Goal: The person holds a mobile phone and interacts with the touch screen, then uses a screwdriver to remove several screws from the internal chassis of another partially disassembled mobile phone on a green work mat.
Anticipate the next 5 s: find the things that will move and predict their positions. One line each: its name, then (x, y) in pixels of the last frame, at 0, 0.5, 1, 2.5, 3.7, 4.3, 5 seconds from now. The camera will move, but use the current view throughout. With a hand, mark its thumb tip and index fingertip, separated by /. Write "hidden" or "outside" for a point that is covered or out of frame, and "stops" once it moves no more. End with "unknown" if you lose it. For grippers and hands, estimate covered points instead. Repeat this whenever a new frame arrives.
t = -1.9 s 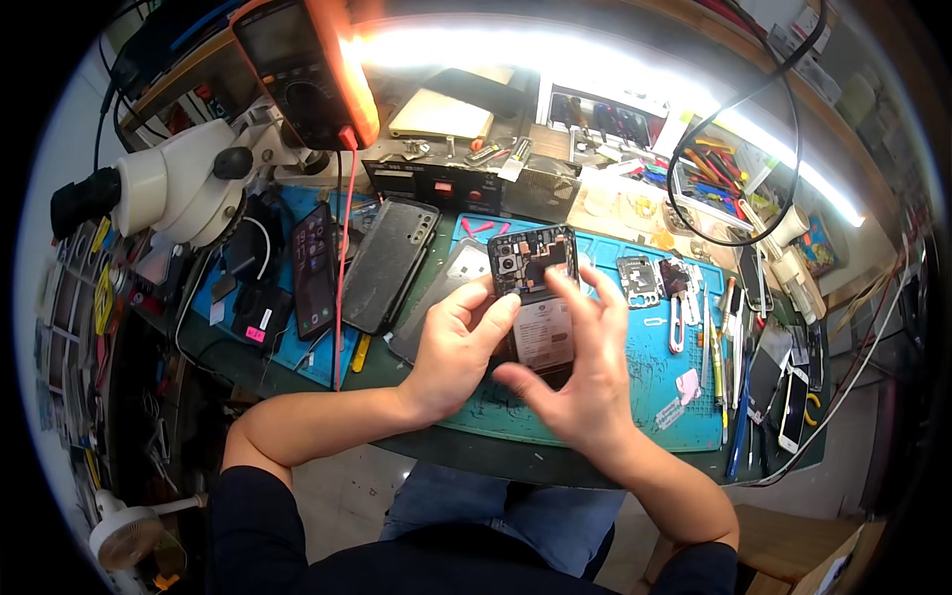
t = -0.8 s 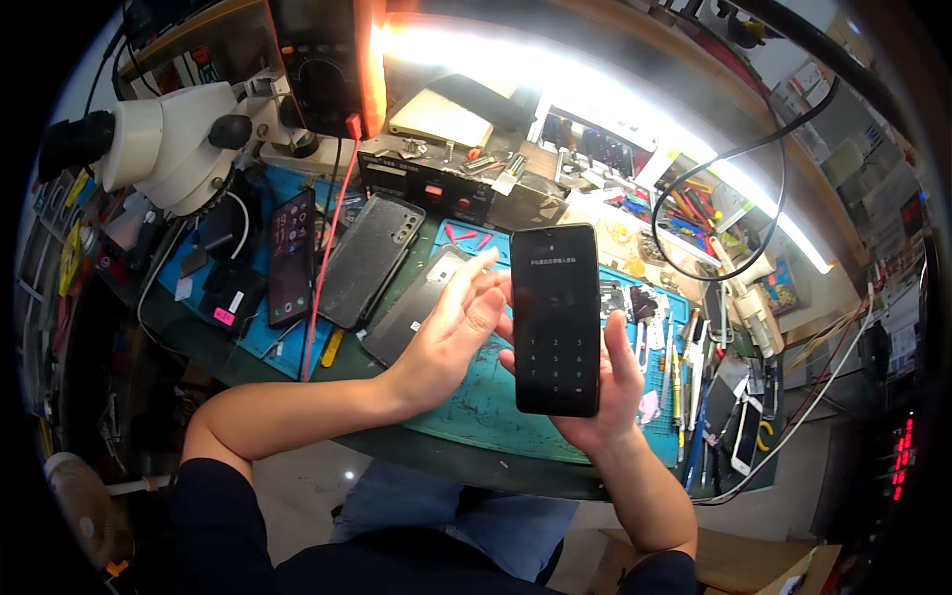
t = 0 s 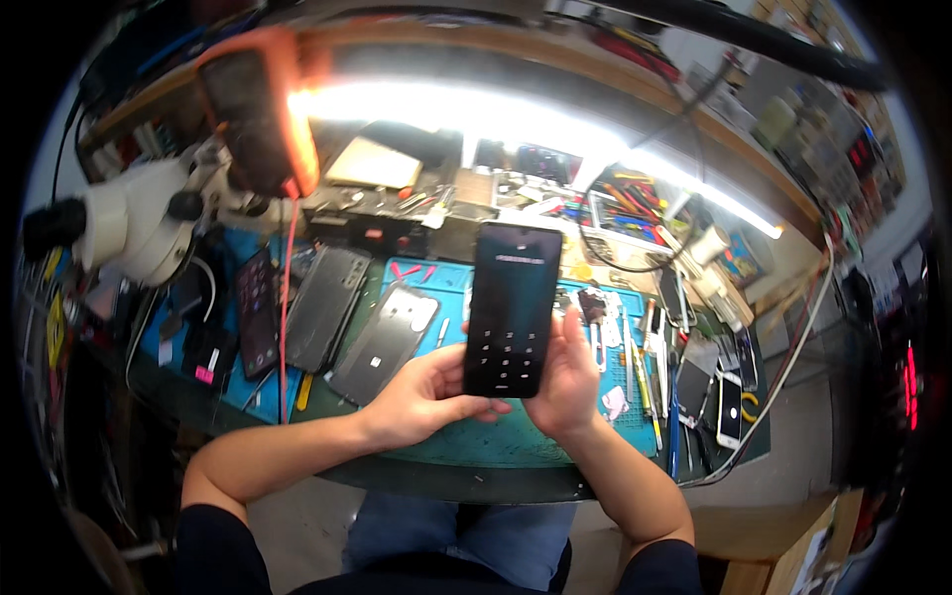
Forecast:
black smartphone with back cover removed: (510, 309) (471, 300) (468, 297) (457, 329) (441, 264) (490, 324) (490, 313)
left hand: (486, 402)/(505, 359) (452, 388)/(451, 333) (458, 400)/(461, 327) (405, 321)/(453, 330) (556, 335)/(505, 223) (584, 376)/(526, 275) (576, 375)/(520, 265)
right hand: (578, 305)/(499, 300) (522, 294)/(470, 287) (514, 290)/(474, 287) (515, 273)/(506, 251) (463, 307)/(456, 291) (493, 343)/(490, 300) (478, 349)/(477, 300)

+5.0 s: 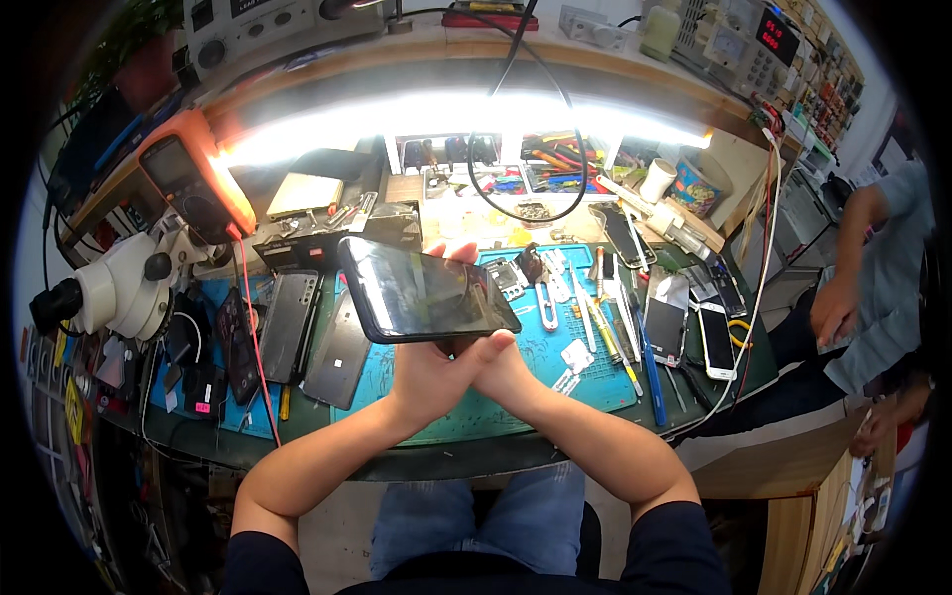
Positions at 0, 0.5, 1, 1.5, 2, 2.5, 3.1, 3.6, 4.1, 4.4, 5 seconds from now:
black smartphone with back cover removed: (427, 295) (421, 267) (431, 273) (437, 280) (436, 279) (424, 279) (432, 280) (432, 279) (437, 281) (435, 284) (453, 256)
left hand: (507, 339)/(442, 246) (480, 330)/(445, 230) (380, 287)/(452, 285) (379, 292)/(457, 283) (380, 285)/(453, 281) (373, 288)/(451, 284) (383, 288)/(448, 284) (384, 287)/(442, 284) (388, 290)/(448, 289) (391, 290)/(451, 288) (429, 341)/(435, 314)
right hand: (428, 330)/(425, 286) (441, 314)/(437, 284) (431, 301)/(446, 250) (442, 302)/(444, 263) (425, 317)/(441, 257) (453, 317)/(446, 250) (480, 281)/(450, 253) (476, 281)/(449, 257) (463, 286)/(451, 269) (479, 268)/(458, 264) (504, 253)/(476, 244)

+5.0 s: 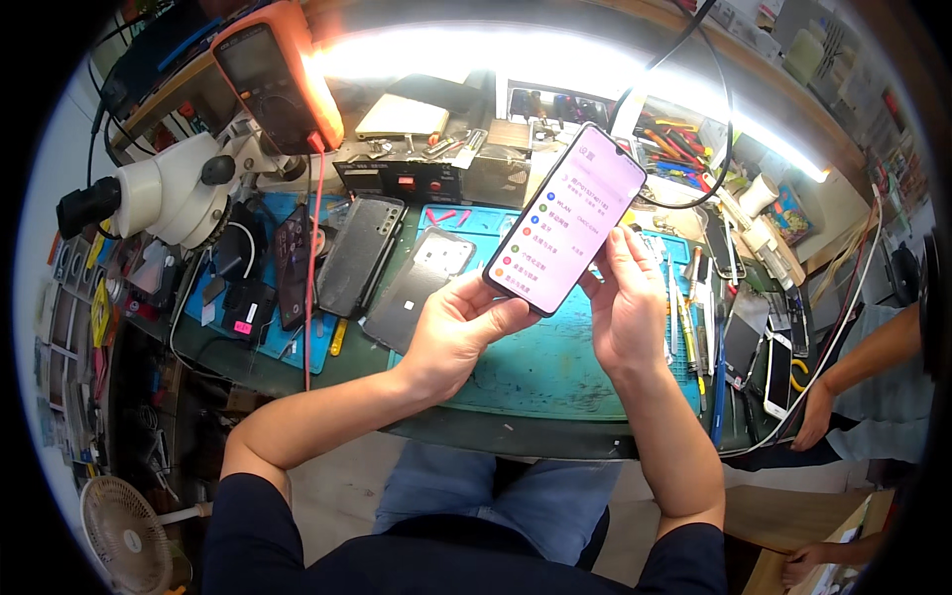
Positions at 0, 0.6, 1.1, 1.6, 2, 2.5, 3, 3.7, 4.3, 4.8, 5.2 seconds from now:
black smartphone with back cover removed: (565, 220) (524, 248) (522, 244) (516, 246) (518, 244) (521, 245) (520, 248) (525, 256) stops
left hand: (521, 306)/(531, 277) (490, 332)/(497, 307) (486, 331)/(493, 309) (487, 336)/(494, 310) (486, 336)/(493, 311) (487, 334)/(494, 313) (487, 333)/(494, 315) (489, 342)/(498, 318) stops
right hand: (620, 231)/(591, 213) (576, 250)/(544, 238) (506, 312)/(533, 228) (514, 289)/(526, 227) (510, 297)/(523, 236) (510, 292)/(522, 235) (590, 237)/(620, 185) (560, 263)/(593, 195) (561, 263)/(597, 189) (563, 254)/(597, 194) (561, 255)/(597, 195)

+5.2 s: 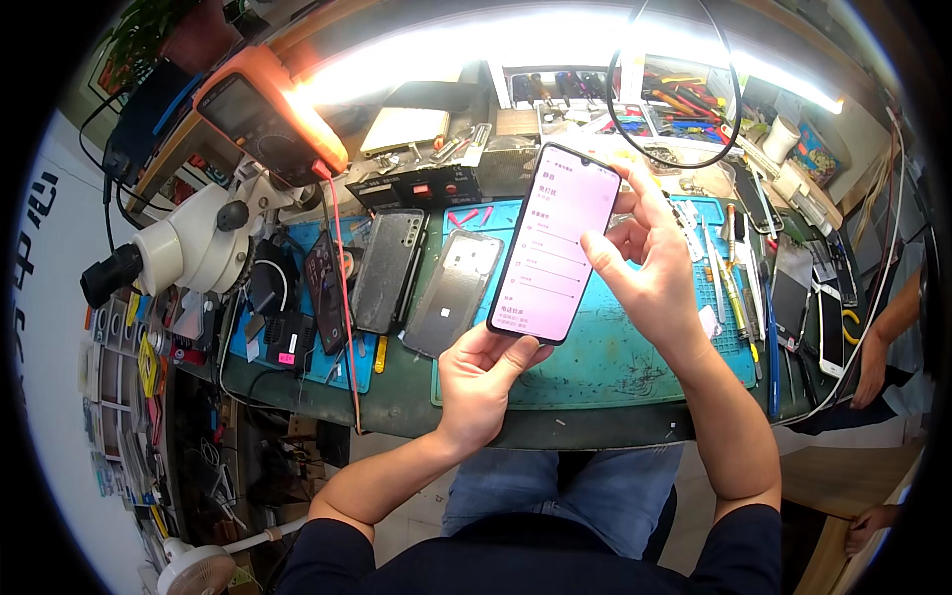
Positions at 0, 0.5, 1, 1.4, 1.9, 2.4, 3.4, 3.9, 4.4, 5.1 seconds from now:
black smartphone with back cover removed: (553, 242) (553, 242) (550, 244) (551, 244) (554, 246) (551, 244) (553, 289) (605, 328) (554, 349) (568, 347)
copper-colored precision screwdriver: (730, 234) (730, 234) (730, 234) (730, 234) (730, 234) (730, 234) hidden hidden hidden (769, 214)
right hand: (586, 238)/(613, 167) (584, 241)/(613, 166) (585, 245)/(612, 168) (592, 249)/(613, 169) (576, 245)/(614, 171) (583, 246)/(614, 167) (596, 228)/(553, 240) (594, 265)/(545, 309) (674, 298)/(677, 279) (761, 219)/(780, 161)

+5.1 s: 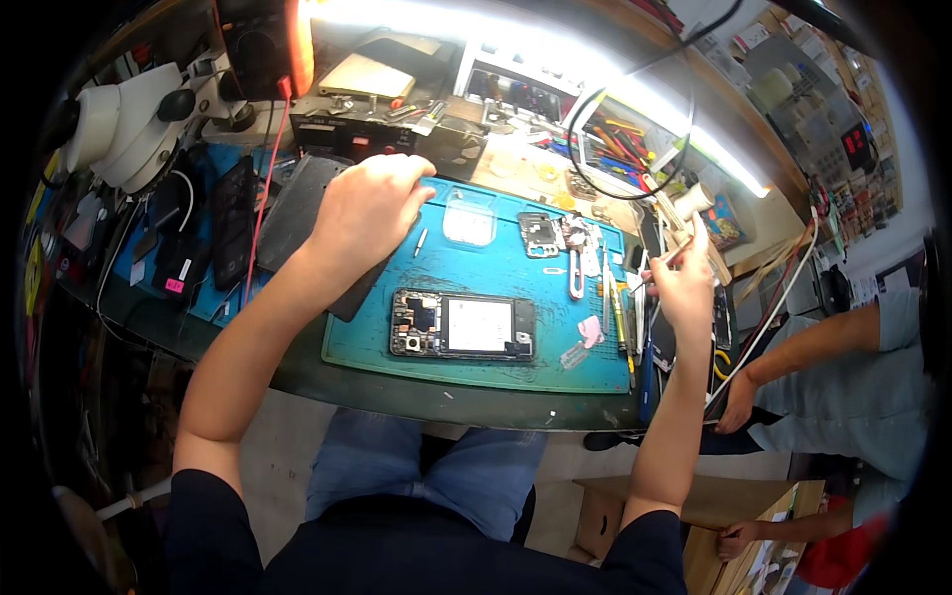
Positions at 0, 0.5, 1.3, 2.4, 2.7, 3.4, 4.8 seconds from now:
copper-colored precision screwdriver: (671, 256) (541, 214) (533, 231) (571, 297) stops
left hand: (432, 197)/(431, 177) (444, 213)/(447, 199) (469, 252)/(466, 240) (489, 383)/(515, 332) (490, 384)/(516, 334) (494, 370)/(515, 334) (509, 366)/(509, 335)
right hand: (660, 259)/(692, 219) (530, 212)/(550, 177) (523, 231)/(553, 182) (555, 298)/(588, 244) (548, 299)/(571, 251) (558, 299)/(563, 245) (564, 292)/(577, 240)

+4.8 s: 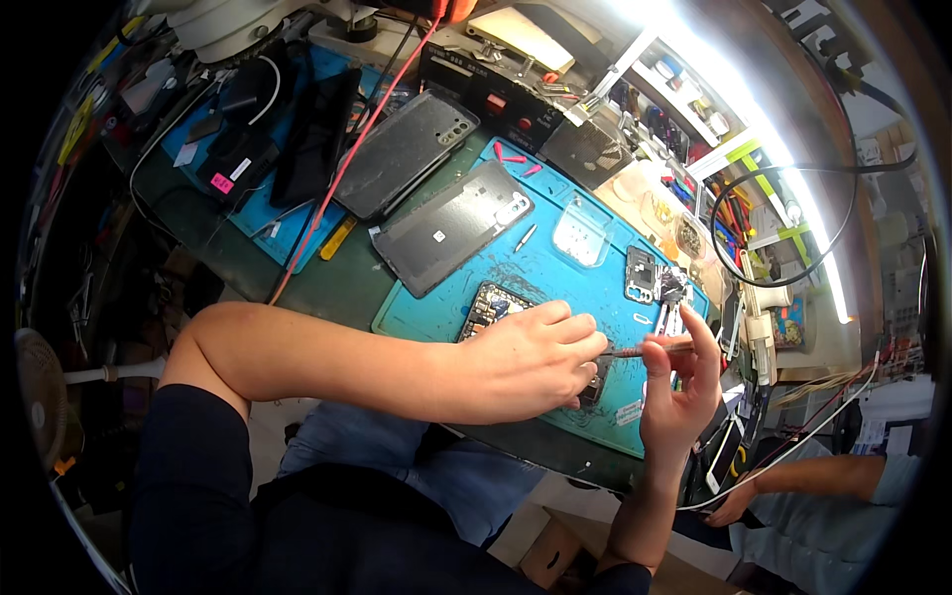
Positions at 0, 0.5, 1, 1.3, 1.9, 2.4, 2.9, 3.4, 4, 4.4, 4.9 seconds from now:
copper-colored precision screwdriver: (653, 350) (654, 351) (650, 351) (650, 350) (647, 259) (649, 275) (656, 299) (668, 330) (651, 356) (660, 360) (658, 388)
left hand: (565, 401)/(578, 369) (564, 401)/(587, 366) (564, 401)/(585, 367) (564, 403)/(584, 369) (577, 251)/(583, 239) (575, 271)/(574, 259) (582, 304)/(576, 289) (581, 325)/(578, 308) (579, 345)/(578, 330) (581, 341)/(580, 326) (580, 379)/(590, 369)
right hand: (652, 348)/(687, 302) (647, 351)/(681, 304) (642, 353)/(678, 306) (658, 347)/(689, 300) (659, 257)/(676, 235) (664, 273)/(689, 242) (667, 298)/(701, 261) (673, 329)/(713, 289) (647, 353)/(686, 308) (657, 359)/(703, 323) (651, 381)/(693, 345)

